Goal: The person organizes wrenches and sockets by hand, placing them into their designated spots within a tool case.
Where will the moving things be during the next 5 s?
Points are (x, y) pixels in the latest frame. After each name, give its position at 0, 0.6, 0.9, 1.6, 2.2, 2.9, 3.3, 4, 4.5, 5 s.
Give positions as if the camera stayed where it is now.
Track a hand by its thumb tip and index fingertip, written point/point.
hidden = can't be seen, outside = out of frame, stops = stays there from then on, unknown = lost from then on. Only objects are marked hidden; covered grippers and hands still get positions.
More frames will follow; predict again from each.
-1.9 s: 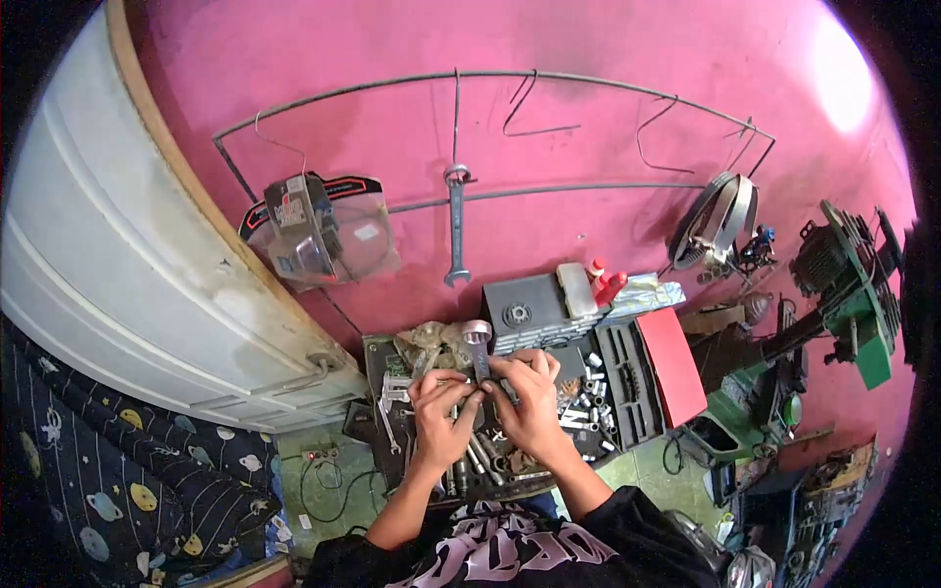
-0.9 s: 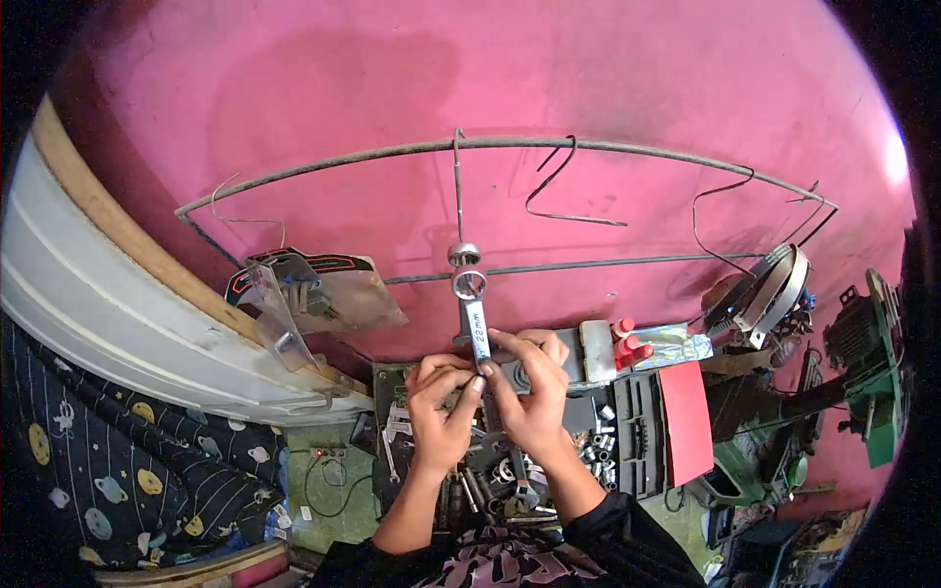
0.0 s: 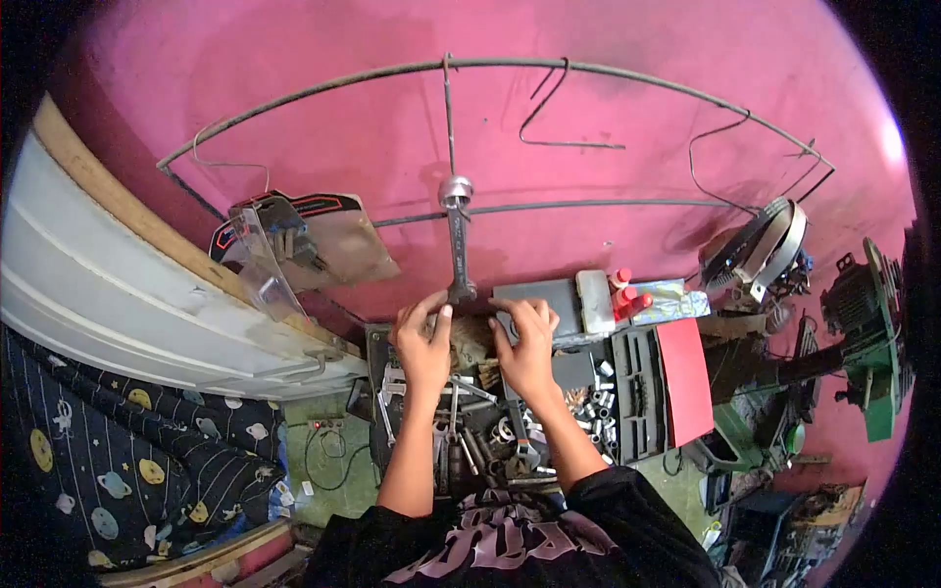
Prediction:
silver combination wrench: hidden (425, 430) (425, 430) (425, 430) (425, 430) (427, 426) (441, 439) (445, 466) (443, 463) (450, 470)
left hand: (447, 309)/(442, 297) (441, 457)/(437, 449) (410, 466)/(405, 456) (417, 465)/(413, 459) (415, 462)/(412, 454) (417, 463)/(412, 455) (440, 477)/(432, 466) (436, 441)/(442, 430) (429, 446)/(434, 439) (425, 449)/(426, 445)
right hand: (496, 324)/(496, 304) (540, 460)/(538, 450) (527, 446)/(528, 440) (460, 475)/(455, 463) (429, 453)/(426, 445) (430, 452)/(424, 441) (447, 459)/(444, 450) (463, 489)/(455, 478) (467, 481)/(460, 474) (539, 472)/(542, 458)

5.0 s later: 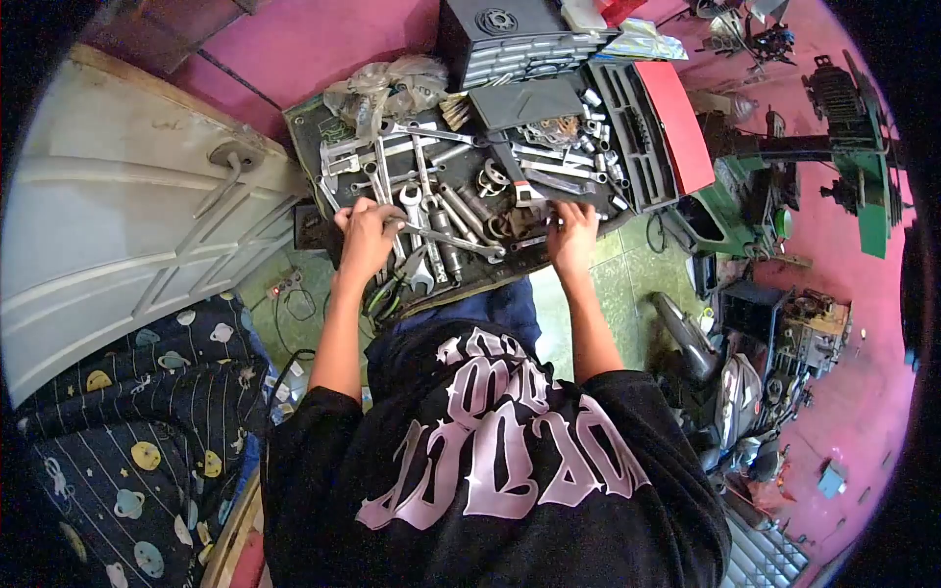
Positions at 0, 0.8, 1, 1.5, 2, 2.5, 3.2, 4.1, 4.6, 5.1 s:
silver combination wrench: (444, 238) (446, 240) (450, 232) (460, 228) (476, 226) (463, 232) (461, 234) (456, 233) (451, 240) (448, 237)
small dirty brown rag: (522, 222) (517, 233) (521, 225) (449, 234) (452, 238) (443, 243) (436, 238) (434, 243) (461, 222) (476, 211)
left hand: (400, 226)/(401, 220) (378, 248)/(378, 241) (388, 239)/(386, 232) (427, 237)/(423, 232) (434, 260)/(430, 239) (423, 265)/(418, 246) (424, 269)/(420, 248) (415, 251)/(413, 242) (413, 250)/(413, 243) (406, 250)/(407, 243)
right hand: (555, 221)/(553, 201) (520, 243)/(523, 224) (537, 235)/(542, 224) (462, 245)/(453, 223) (465, 242)/(454, 225) (453, 248)/(444, 237) (439, 264)/(428, 251) (444, 257)/(431, 240) (472, 237)/(460, 220) (491, 223)/(480, 209)

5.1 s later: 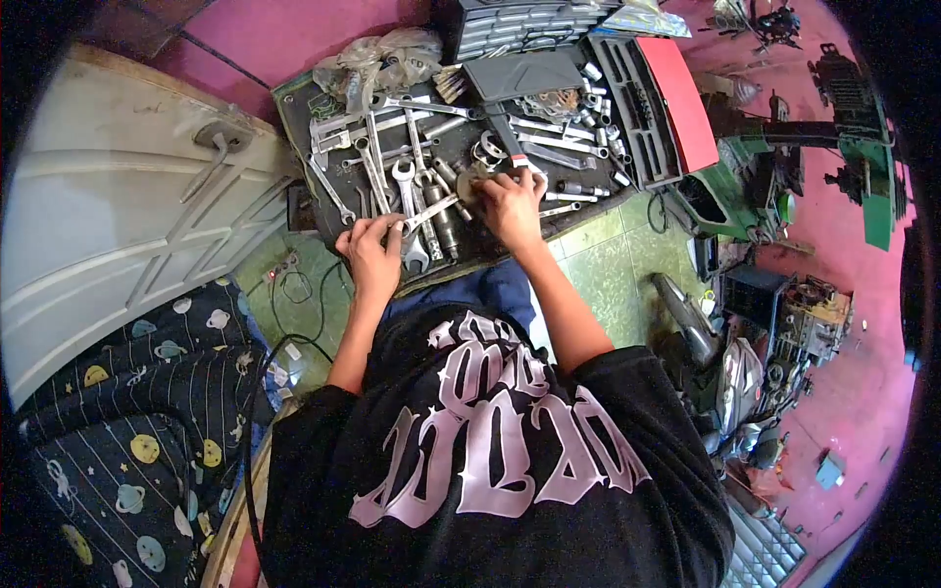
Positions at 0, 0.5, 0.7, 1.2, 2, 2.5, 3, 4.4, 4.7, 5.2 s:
silver combination wrench: (438, 207) (423, 218) (440, 208) (439, 207) (435, 201) (429, 159) (445, 42) outside outside outside
small dirty brown rag: (472, 185) (432, 204) (473, 186) (459, 188) hidden hidden hidden hidden hidden (497, 187)
left hand: (399, 227)/(400, 219) (409, 237)/(397, 219) (412, 237)/(400, 218) (411, 237)/(401, 221) (434, 218)/(416, 199) (419, 176)/(405, 157) (466, 22)/(458, 4) outside outside (365, 92)/(358, 89)
right hand: (487, 198)/(476, 183) (450, 220)/(438, 209) (490, 193)/(479, 182) (477, 208)/(465, 194) (455, 207)/(446, 185) (435, 164)/(438, 148) outside outside outside (470, 81)/(470, 57)

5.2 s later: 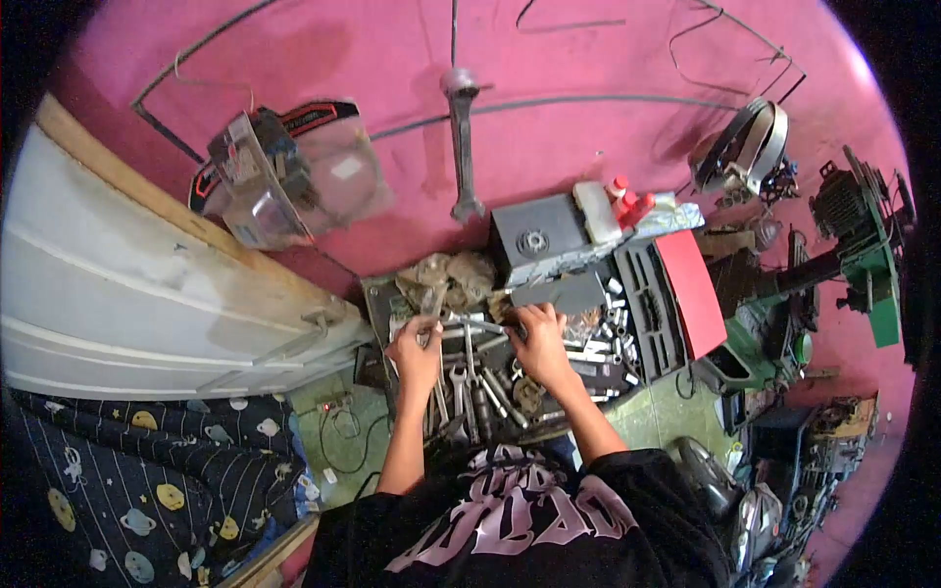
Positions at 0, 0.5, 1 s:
left hand: (436, 326)/(432, 320) (434, 426)/(430, 419) (441, 406)/(431, 402)
right hand: (509, 331)/(511, 311) (490, 428)/(490, 416) (446, 400)/(444, 395)

